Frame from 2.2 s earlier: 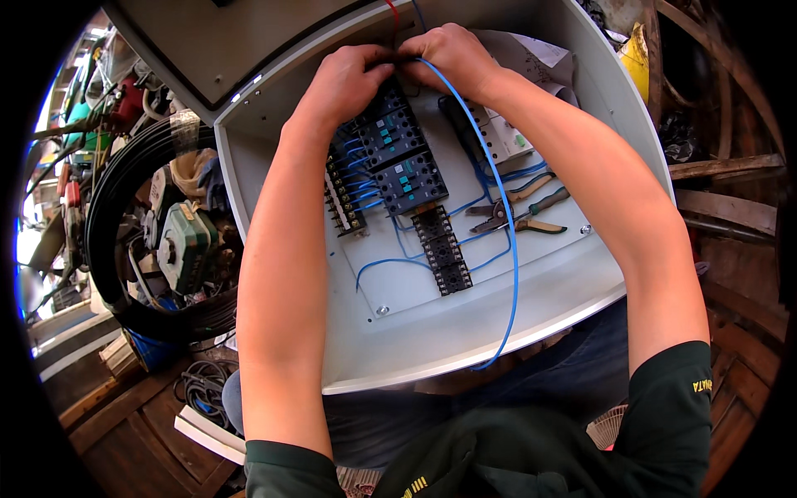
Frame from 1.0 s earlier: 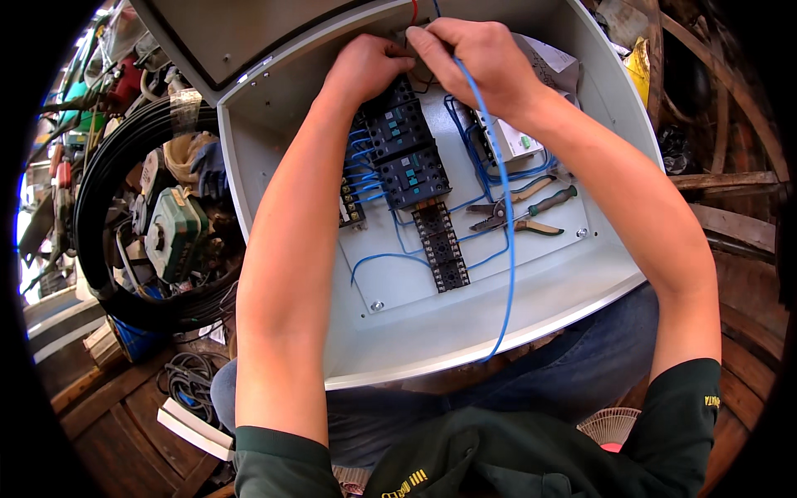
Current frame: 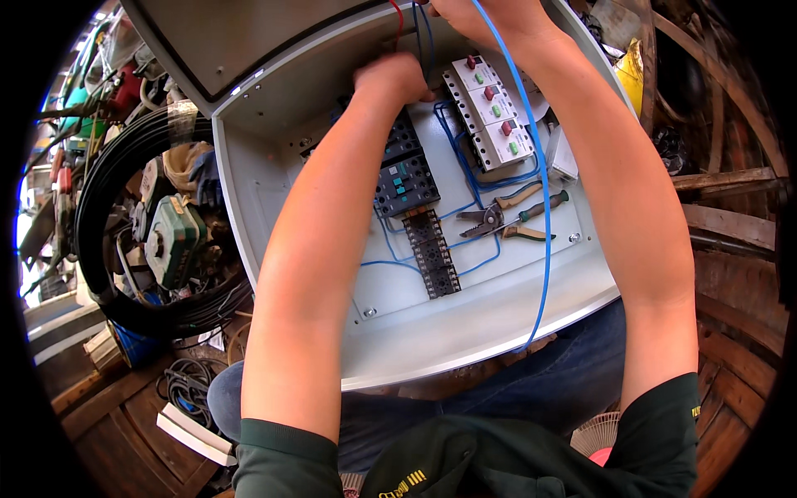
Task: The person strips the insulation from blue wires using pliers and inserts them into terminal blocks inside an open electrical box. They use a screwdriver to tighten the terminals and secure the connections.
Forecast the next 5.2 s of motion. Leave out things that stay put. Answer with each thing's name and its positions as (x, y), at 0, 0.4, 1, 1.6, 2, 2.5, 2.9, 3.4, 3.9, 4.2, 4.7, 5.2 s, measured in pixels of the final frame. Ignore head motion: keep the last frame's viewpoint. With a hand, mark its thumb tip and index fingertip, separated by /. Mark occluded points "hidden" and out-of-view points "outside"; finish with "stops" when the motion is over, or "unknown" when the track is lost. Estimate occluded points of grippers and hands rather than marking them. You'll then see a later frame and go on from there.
blue wire piece: (517, 77) (483, 73) (350, 7) (307, 22) (305, 9) (306, 19) (289, 16) (360, 80) (363, 98) (371, 89) outside outside
left hand: (414, 97)/(407, 84) (404, 81)/(398, 72) (405, 83)/(400, 78) (406, 86)/(397, 75) (403, 79)/(396, 76) (419, 75)/(381, 78) (414, 58)/(388, 62) (407, 53)/(381, 61) (405, 56)/(383, 64) (408, 44)/(384, 57) outside unknown
right hand: outside outside outside outside outside outside outside (412, 48)/(425, 46) (399, 86)/(396, 87) (400, 81)/(398, 85) (395, 84)/(397, 84) (391, 88)/(394, 87)

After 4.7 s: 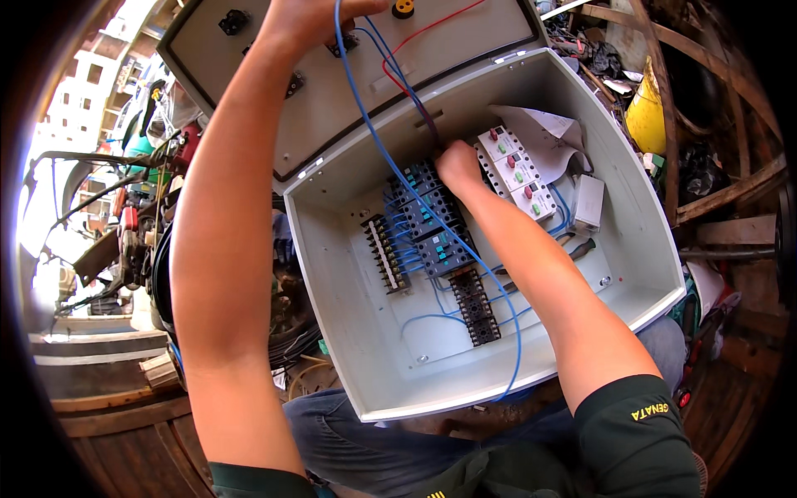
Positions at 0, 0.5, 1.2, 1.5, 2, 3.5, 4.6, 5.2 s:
blue wire piece: (380, 40) (365, 26) (343, 23) (345, 21) (345, 20) (383, 225) (450, 271) (502, 274)
wire stripper pliers with tan handles: (501, 284) (501, 284) (501, 284) (501, 284) (501, 284) (520, 280) (527, 363) (480, 367)
left hand: (384, 7)/(355, 11) outside outside outside outside (336, 281)/(337, 261) (427, 317)/(436, 304) (464, 337)/(470, 324)
right hand: (439, 155)/(441, 154) (436, 159)/(439, 157) (435, 158)/(438, 158) (436, 160)/(438, 158) (438, 160)/(438, 158) (545, 285)/(556, 262) (563, 346)/(555, 311) (527, 361)/(527, 326)

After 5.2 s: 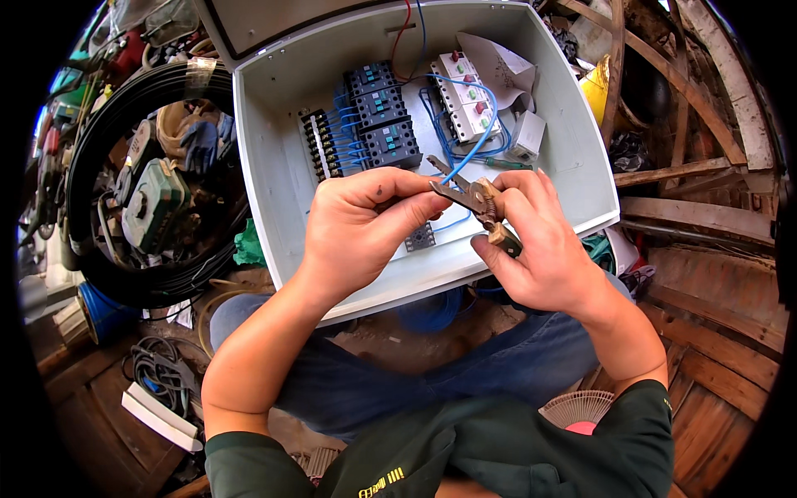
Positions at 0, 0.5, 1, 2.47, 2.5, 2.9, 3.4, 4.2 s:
blue wire piece: (479, 141) (485, 152) (482, 148) (441, 107) (442, 107) (434, 111) (463, 117) (407, 84)
wire stripper pliers with tan handles: (479, 203) (468, 212) (495, 251) (494, 194) (494, 194) (496, 197) (505, 205) (605, 188)
left hand: (433, 203)/(439, 192) (445, 234)/(440, 186) (447, 272)/(478, 180) (460, 192)/(471, 179) (461, 193)/(471, 181) (448, 198)/(458, 187) (493, 196)/(449, 181) (431, 148)/(437, 128)
right hand: (488, 245)/(492, 204) (474, 249)/(501, 222) (488, 294)/(525, 264) (508, 225)/(530, 153) (508, 225)/(530, 153) (512, 229)/(524, 161) (512, 237)/(513, 184) (609, 214)/(602, 159)

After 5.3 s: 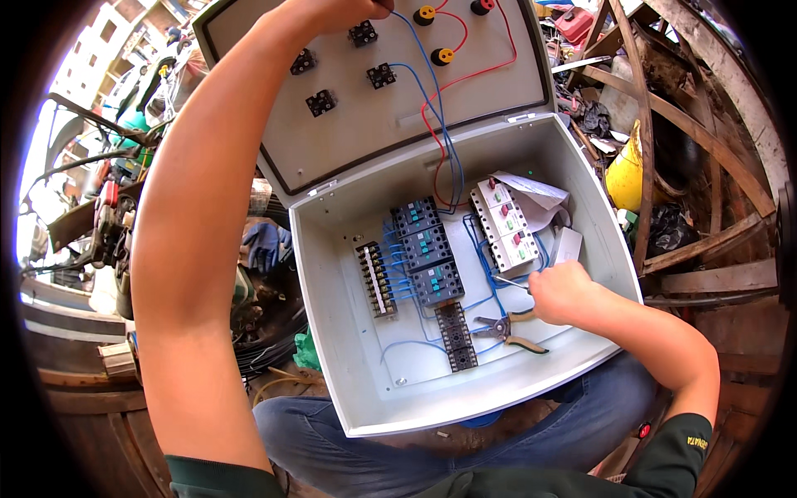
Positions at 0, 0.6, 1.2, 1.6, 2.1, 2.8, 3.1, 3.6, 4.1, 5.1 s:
blue wire piece: (435, 81) (432, 64) (444, 68) (459, 71) (456, 75) (438, 83) (440, 88) (437, 91) (434, 96) (438, 91)
green-handled screwdriver: (523, 286) outside outside outside outside (384, 0) hidden hidden hidden hidden
right hand: (544, 302)/(549, 294) outside outside outside/(502, 1) outside/(484, 4) outside outside outside (381, 1)/outside outside

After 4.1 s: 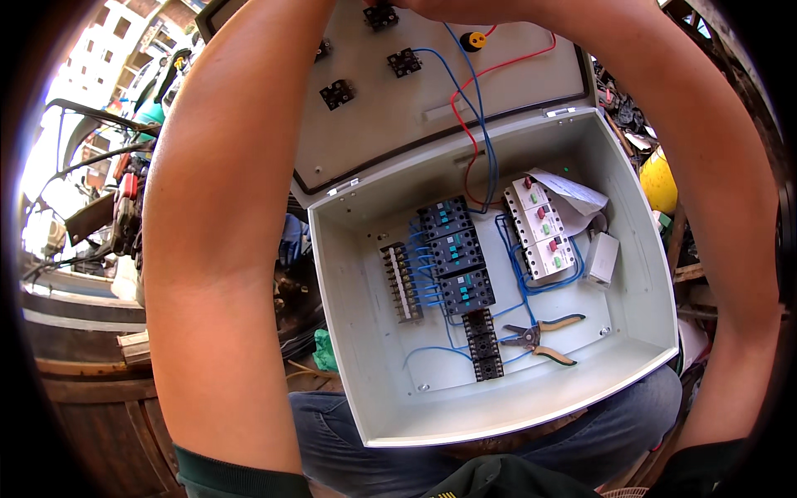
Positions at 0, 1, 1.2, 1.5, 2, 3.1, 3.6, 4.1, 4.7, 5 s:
blue wire piece: (477, 87) (482, 81) (490, 76) (472, 82) (472, 78) (434, 100) (434, 100) (434, 100) (481, 154) (477, 142)
green-handled screwdriver: hidden hidden hidden hidden hidden hidden hidden (556, 141) (557, 328) (557, 328)
left hand: outside outside outside outside outside (385, 22)/(376, 11) (390, 19)/(388, 2) (377, 19)/(368, 11) (472, 94)/(449, 104) (469, 92)/(459, 98)
right hand: outside outside outside outside outside outside outside (587, 158)/(601, 149) (523, 229)/(536, 227) (480, 177)/(481, 176)

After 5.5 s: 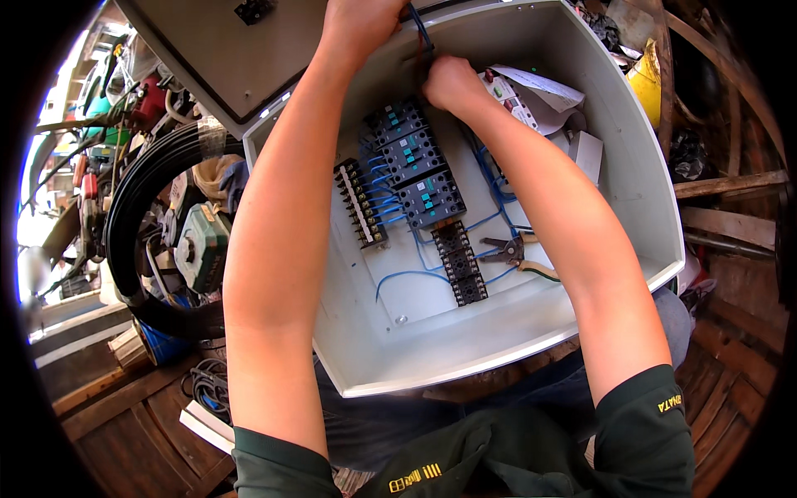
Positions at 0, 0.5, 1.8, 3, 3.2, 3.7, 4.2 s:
blue wire piece: (421, 30) (426, 86) hidden (436, 75) (436, 75) (436, 75) hidden
wire stripper pliers with tan handles: (513, 251) (513, 251) (513, 251) (518, 242) (533, 233) (627, 448) (530, 413)
blue wire with coil: hidden hidden (462, 399) (458, 449) (472, 432) (496, 413) (484, 408)
left hand: outside/(403, 2) (397, 60)/(378, 43) (462, 434)/(446, 403) (446, 458)/(463, 447) (458, 447)/(478, 426) (483, 423)/(490, 415) (472, 418)/(479, 410)
right hand: (433, 84)/(433, 81) (447, 99)/(468, 99) (480, 428)/(482, 423) (545, 264)/(551, 247) (565, 243)/(574, 229) (581, 470)/(588, 423) (543, 419)/(557, 386)

